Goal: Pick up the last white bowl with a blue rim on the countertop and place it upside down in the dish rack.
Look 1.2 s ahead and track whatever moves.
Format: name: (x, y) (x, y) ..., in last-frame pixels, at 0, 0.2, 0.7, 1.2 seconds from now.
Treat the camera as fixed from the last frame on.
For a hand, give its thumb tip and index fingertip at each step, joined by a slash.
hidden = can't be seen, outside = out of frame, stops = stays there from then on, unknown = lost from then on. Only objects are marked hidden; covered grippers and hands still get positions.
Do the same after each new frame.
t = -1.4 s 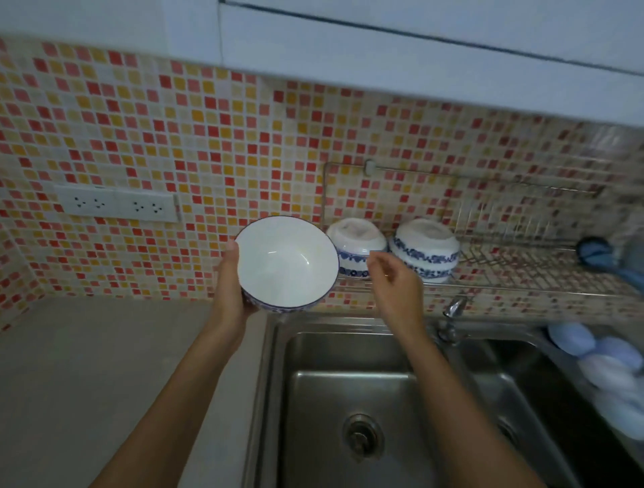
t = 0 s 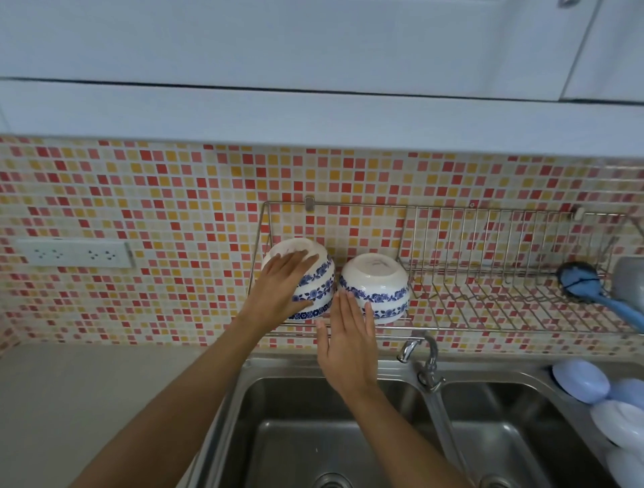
right hand: (320, 320)/(336, 297) (320, 319)/(337, 296) (321, 317)/(338, 293) (365, 292)/(390, 271)

